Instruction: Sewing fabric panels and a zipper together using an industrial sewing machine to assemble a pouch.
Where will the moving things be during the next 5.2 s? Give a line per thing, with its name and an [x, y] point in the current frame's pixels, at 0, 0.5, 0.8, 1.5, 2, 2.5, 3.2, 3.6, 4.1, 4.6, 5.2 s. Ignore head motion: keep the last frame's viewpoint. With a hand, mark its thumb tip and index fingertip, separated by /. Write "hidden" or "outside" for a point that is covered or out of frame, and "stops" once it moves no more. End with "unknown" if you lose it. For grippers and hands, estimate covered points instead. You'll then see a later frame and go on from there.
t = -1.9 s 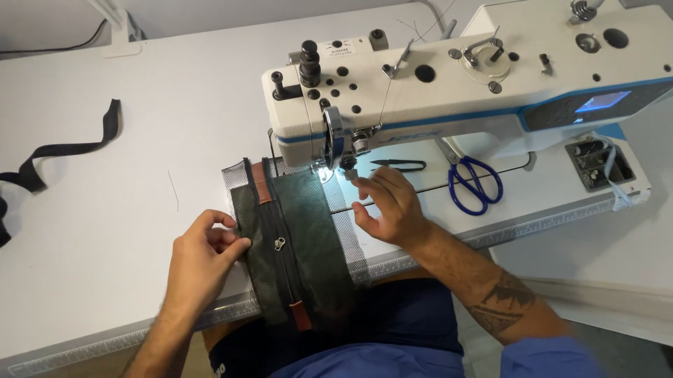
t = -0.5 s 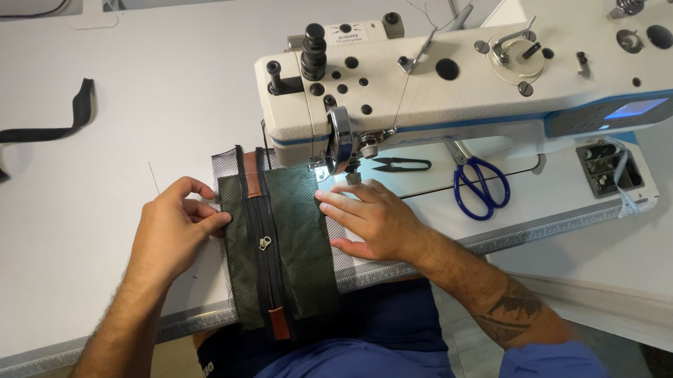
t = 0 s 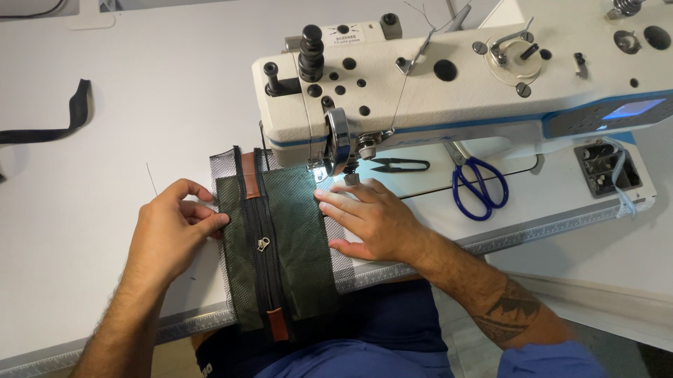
green mesh pouch panel with zipper: [279, 242] [279, 242] [279, 242] [279, 242] [278, 242] [279, 239] [277, 230] [280, 228] [277, 226] [275, 212] [276, 211]
left hand: [224, 221]/[212, 203] [226, 221]/[214, 204] [227, 222]/[214, 204] [223, 222]/[214, 206] [224, 219]/[213, 204] [225, 215]/[212, 200] [222, 203]/[208, 187] [220, 215]/[208, 194] [220, 214]/[210, 193] [215, 197]/[207, 177] [223, 217]/[212, 191]
right hand: [328, 242]/[320, 206] [330, 256]/[315, 229] [330, 258]/[318, 229] [327, 252]/[318, 208] [326, 249]/[318, 206] [325, 242]/[318, 202] [324, 238]/[314, 193] [327, 248]/[317, 208] [327, 244]/[319, 205] [324, 239]/[314, 193] [330, 249]/[320, 210]

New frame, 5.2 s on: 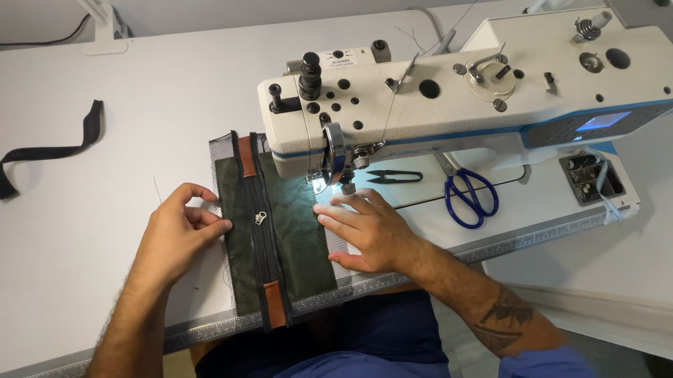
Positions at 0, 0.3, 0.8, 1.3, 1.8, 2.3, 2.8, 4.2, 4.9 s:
green mesh pouch panel with zipper: [277, 220] [276, 218] [273, 203] [274, 204] [271, 195] [269, 185] [271, 185] [267, 156] [266, 151]
left hand: [226, 228]/[216, 203] [226, 224]/[215, 199] [221, 208]/[212, 186] [230, 220]/[214, 195] [226, 210]/[213, 186] [223, 206]/[206, 186] [222, 213]/[213, 190] [217, 186]/[208, 164] [224, 208]/[213, 181]
right hand: [329, 256]/[318, 219] [329, 246]/[318, 216] [325, 235]/[313, 200] [329, 251]/[319, 221] [327, 246]/[316, 211] [334, 250]/[324, 217] [328, 249]/[320, 218] [328, 247]/[318, 214] [329, 257]/[320, 222]

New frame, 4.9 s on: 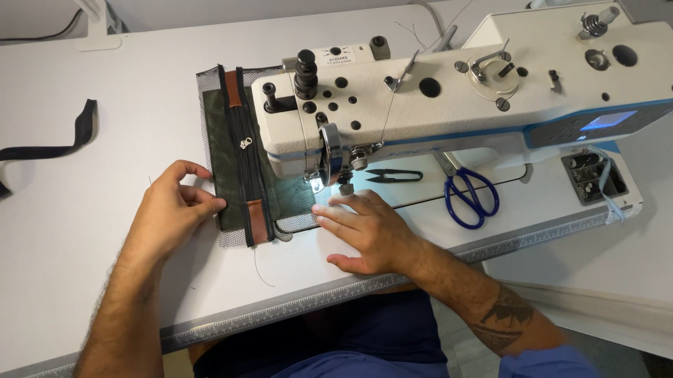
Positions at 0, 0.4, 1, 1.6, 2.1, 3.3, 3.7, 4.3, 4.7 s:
green mesh pouch panel with zipper: [263, 150] [263, 149] [260, 131] [259, 128] [256, 125] [255, 124] [254, 123] [245, 128] [213, 200]
left hand: [220, 209]/[209, 181] [224, 207]/[211, 182] [218, 187]/[208, 163] [216, 181]/[206, 160] [216, 181]/[205, 159] [215, 179]/[204, 159] [214, 179]/[203, 159] [214, 185]/[207, 170] [258, 253]/[248, 246]
right hand: [327, 258]/[318, 222] [326, 256]/[317, 219] [319, 255]/[312, 205] [324, 262]/[317, 211] [322, 254]/[324, 210] [347, 209]/[356, 168] [344, 208]/[353, 169] [352, 205]/[354, 177] [349, 216]/[349, 193]

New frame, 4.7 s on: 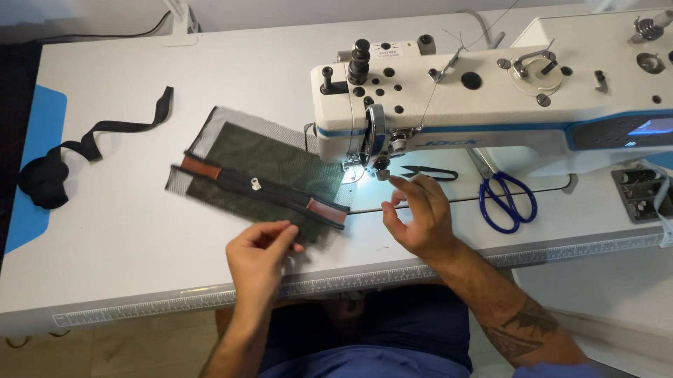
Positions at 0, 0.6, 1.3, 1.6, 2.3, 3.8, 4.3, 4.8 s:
green mesh pouch panel with zipper: [263, 176] [280, 209] [282, 216] [282, 218] [281, 217] [280, 201] [280, 192] [280, 190]
left hand: [297, 229]/[289, 222] [195, 212]/[162, 185] [220, 194]/[202, 165] [222, 196]/[205, 166] [217, 191]/[205, 168] [218, 178]/[206, 154] [219, 169]/[207, 146] [218, 167]/[206, 143]
right hand: [385, 201]/[387, 178] [377, 209]/[377, 204] [359, 230]/[355, 202] [359, 233]/[352, 199] [359, 235]/[352, 199] [355, 234]/[350, 192] [355, 233]/[350, 185] [363, 224]/[359, 201]

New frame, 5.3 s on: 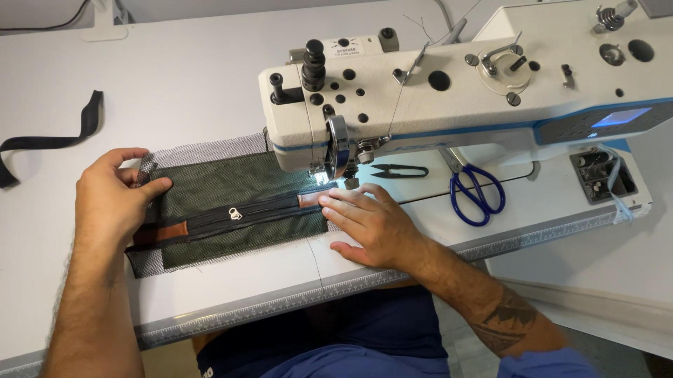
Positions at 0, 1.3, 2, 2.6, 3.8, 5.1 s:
green mesh pouch panel with zipper: [241, 205] [238, 191] [240, 190] [239, 184] [237, 178] [234, 165]
left hand: [166, 183]/[149, 157] [166, 168]/[144, 143] [317, 218]/[308, 197] [316, 214]/[308, 194] [307, 206]/[305, 188] [304, 194]/[302, 176]
right hand: [327, 241]/[323, 210] [350, 216]/[343, 199] [329, 236]/[319, 205] [328, 233]/[318, 201] stops

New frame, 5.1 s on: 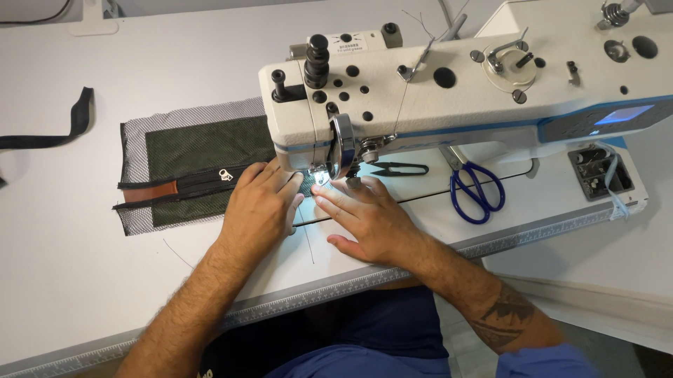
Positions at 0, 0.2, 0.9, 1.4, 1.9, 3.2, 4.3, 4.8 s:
green mesh pouch panel with zipper: [231, 165] [231, 162] [228, 155] [227, 151] [227, 145] [225, 147] [265, 254] [280, 252]
left hand: [303, 194]/[300, 176] [300, 189]/[297, 175] [298, 182]/[287, 177] [293, 177]/[283, 168] [290, 176]/[277, 166] [181, 124]/[174, 103] [235, 226]/[208, 197] [242, 242]/[216, 197]
right hand: [326, 236]/[316, 200] [326, 236]/[314, 196] [325, 238]/[315, 194] [327, 253]/[319, 210] [326, 255]/[320, 210] [329, 248]/[321, 208] [333, 232]/[329, 206] [330, 234]/[319, 199]

